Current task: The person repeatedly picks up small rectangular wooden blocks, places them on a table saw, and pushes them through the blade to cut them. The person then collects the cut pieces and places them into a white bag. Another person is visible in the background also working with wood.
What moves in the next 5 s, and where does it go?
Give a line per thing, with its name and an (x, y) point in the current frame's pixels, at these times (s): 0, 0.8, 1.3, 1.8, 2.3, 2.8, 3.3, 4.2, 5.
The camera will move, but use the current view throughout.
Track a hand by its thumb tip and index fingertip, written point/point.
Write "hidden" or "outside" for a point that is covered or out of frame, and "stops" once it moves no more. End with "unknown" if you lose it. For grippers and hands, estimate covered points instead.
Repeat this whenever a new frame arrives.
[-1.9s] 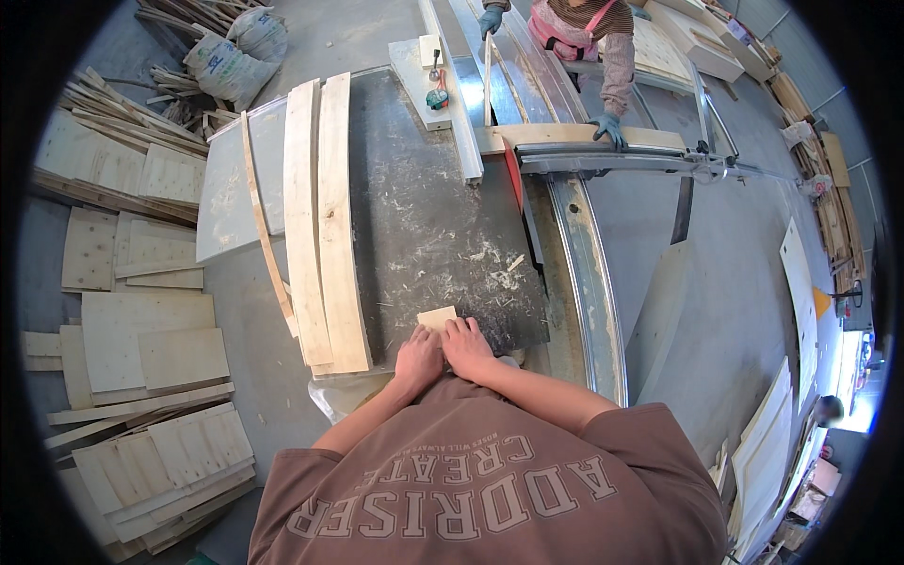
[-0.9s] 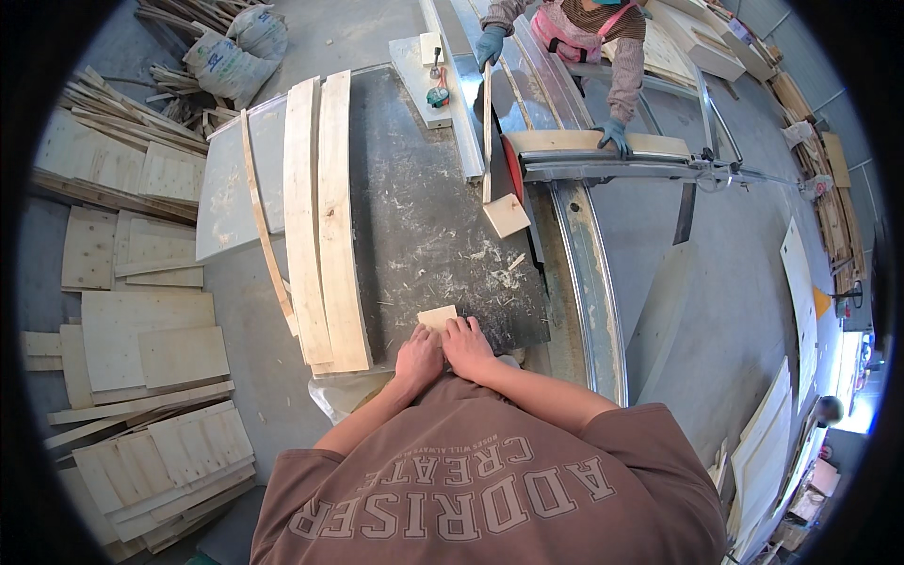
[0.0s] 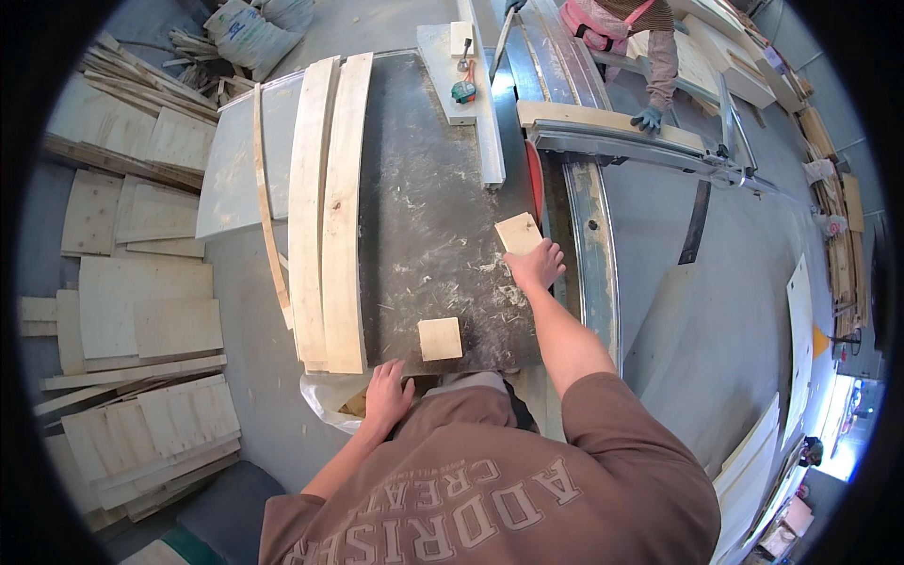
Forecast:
small wooden block with edge knot: (518, 234) (440, 337) (442, 343) (441, 336) (439, 338) (438, 334) (439, 339) (439, 340) hidden
small square wooden block: hidden hidden hidden hidden hidden hidden (517, 178) (518, 220) (429, 343)
left hand: (411, 383)/(403, 363) (433, 352)/(422, 340) (433, 356)/(432, 315) (430, 344)/(432, 322) (435, 357)/(416, 312) (440, 362)/(428, 333) (425, 346)/(430, 309) (424, 366)/(391, 328) (425, 358)/(425, 332)
right hand: (512, 258)/(544, 245) (451, 353)/(475, 316) (458, 356)/(452, 310) (462, 342)/(453, 318) (456, 349)/(453, 304) (448, 361)/(455, 332) (460, 339)/(448, 312) (512, 228)/(506, 203) (441, 354)/(422, 319)

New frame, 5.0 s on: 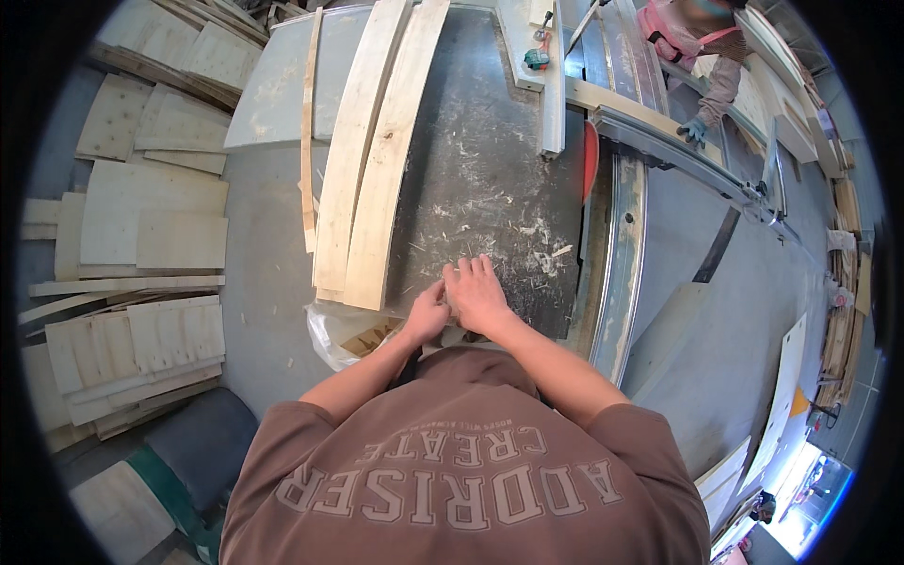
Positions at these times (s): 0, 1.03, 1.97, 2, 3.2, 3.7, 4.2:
small wooden block with dark knot: hidden hidden hidden hidden (562, 200) (462, 288) (470, 291)
left hand: (446, 308)/(449, 282) (449, 297)/(461, 268) (449, 309)/(459, 270) (449, 308)/(459, 270) (432, 321)/(405, 277) (438, 289)/(433, 276) (450, 293)/(451, 282)
right hand: (465, 306)/(454, 267) (483, 302)/(476, 262) (482, 300)/(477, 270) (482, 300)/(477, 270) (555, 210)/(557, 181) (465, 308)/(459, 263) (486, 268)/(491, 270)

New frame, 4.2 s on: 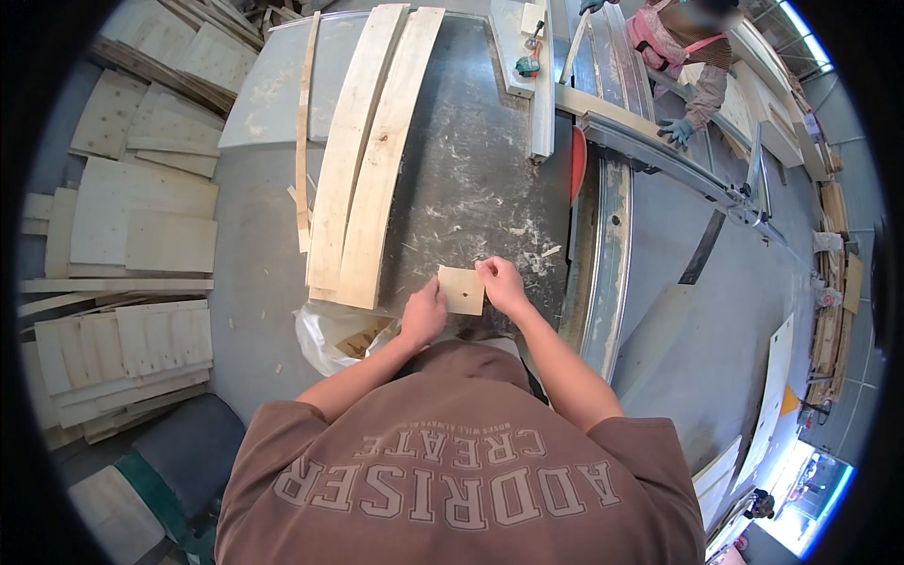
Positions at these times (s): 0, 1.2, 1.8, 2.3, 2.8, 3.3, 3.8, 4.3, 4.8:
small square wooden block: hidden hidden hidden (556, 193) (554, 204) (470, 273) (466, 291) stops
left hand: (441, 292)/(442, 281) (438, 303)/(454, 266) (447, 317)/(434, 275) (444, 312)/(423, 276) (423, 318)/(395, 288) (432, 301)/(421, 278) (447, 299)/(452, 277) (457, 320)/(456, 253) (441, 311)/(460, 268)
right hand: (477, 268)/(481, 270) (474, 308)/(473, 276) (462, 293)/(475, 269) (489, 274)/(497, 267) (550, 209)/(550, 184) (477, 301)/(474, 252) (468, 286)/(502, 260) (461, 316)/(495, 260) (474, 315)/(479, 268)

